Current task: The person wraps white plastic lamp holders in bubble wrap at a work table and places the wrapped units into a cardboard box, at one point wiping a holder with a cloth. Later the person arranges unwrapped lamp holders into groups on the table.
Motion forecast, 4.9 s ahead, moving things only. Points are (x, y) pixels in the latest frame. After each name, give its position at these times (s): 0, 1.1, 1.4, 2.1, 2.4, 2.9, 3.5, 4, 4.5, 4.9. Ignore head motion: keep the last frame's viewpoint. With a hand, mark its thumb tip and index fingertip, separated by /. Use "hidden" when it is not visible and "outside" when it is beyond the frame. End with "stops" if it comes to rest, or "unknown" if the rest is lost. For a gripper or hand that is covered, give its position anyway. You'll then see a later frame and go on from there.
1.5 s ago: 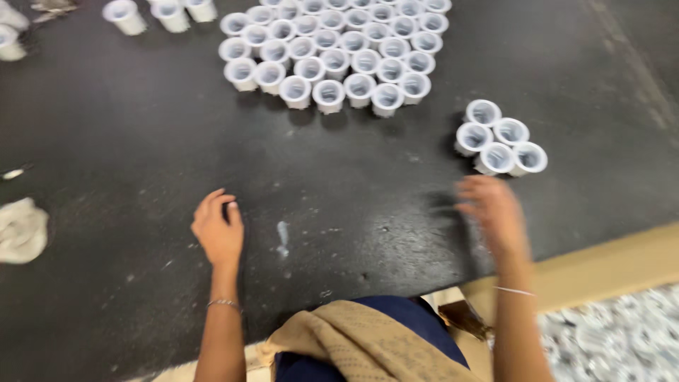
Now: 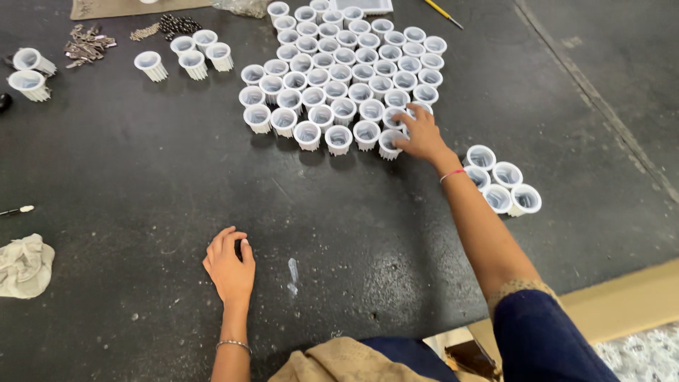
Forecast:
first bunch of five white lamp holders: (404, 123) (418, 154) (418, 166) stops
second bunch of five white lamp holders: (420, 76) (420, 76) (420, 76) (420, 76) (420, 76) (420, 76) (420, 76) (420, 76) (425, 85) (429, 90)
left hand: (245, 243)/(242, 237) (245, 243)/(244, 239) (243, 245)/(242, 240) (242, 245)/(242, 239) (243, 245)/(241, 239) (242, 245)/(240, 239) (243, 246)/(241, 240) (273, 171)/(267, 164) (270, 163)/(269, 160) (274, 162)/(273, 158)
right hand: (397, 145)/(396, 119) (411, 175)/(407, 159) (438, 140)/(429, 123) (415, 163)/(420, 142) (385, 155)/(401, 137) (388, 161)/(400, 147) (395, 161)/(408, 150) (427, 104)/(428, 77) (430, 104)/(413, 90) (435, 110)/(419, 101)

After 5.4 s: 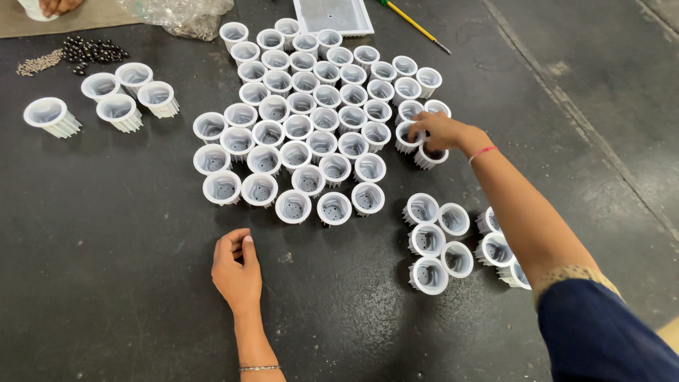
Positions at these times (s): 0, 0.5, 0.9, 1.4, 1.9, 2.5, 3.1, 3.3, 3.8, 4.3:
second bunch of five white lamp holders: (424, 129) (456, 153) (460, 156) (461, 160) (461, 160) (461, 160) (462, 158) (466, 161) stops
right hand: (432, 147)/(411, 138) (460, 172)/(440, 161) (459, 175)/(441, 161) (517, 202)/(504, 181) (525, 204)/(518, 187) (427, 221)/(424, 199) (470, 177)/(481, 156) (483, 182)/(489, 164) (473, 168)/(454, 158) (467, 128)/(453, 124)

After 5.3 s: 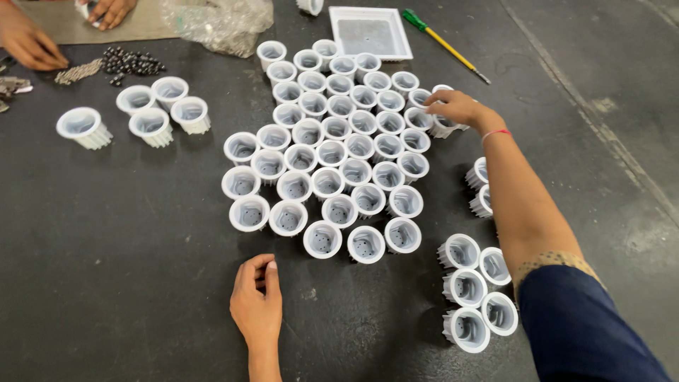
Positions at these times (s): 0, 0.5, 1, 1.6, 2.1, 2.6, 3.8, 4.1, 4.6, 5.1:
third bunch of five white lamp holders: (437, 109) (437, 111) (464, 126) (481, 137) stops
fourth bunch of five white lamp holders: (403, 167) (403, 167) (403, 167) (403, 167) (403, 167) (406, 167) (417, 167) (417, 167) (418, 166) (416, 171)
right hand: (427, 113)/(423, 106) (406, 125)/(415, 103) (437, 138)/(442, 115) (451, 125)/(453, 105) (393, 178)/(389, 148) (396, 172)/(394, 155) (449, 138)/(457, 119) (427, 171)/(424, 145) (417, 190)/(405, 170) (379, 234)/(373, 206)

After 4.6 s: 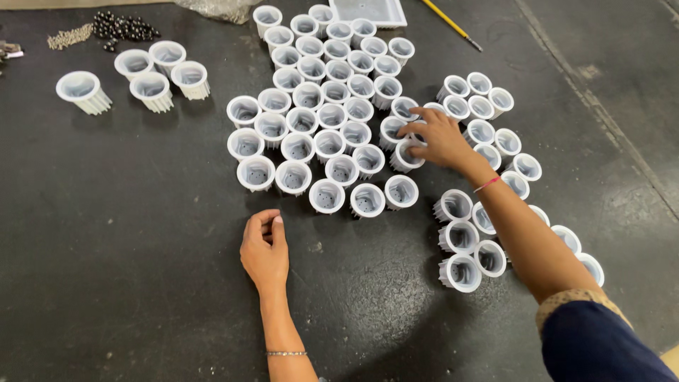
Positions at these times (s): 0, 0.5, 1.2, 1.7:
right hand: (412, 154)/(401, 134) (380, 190)/(373, 164) (383, 188)/(377, 172) (335, 188)/(335, 173)

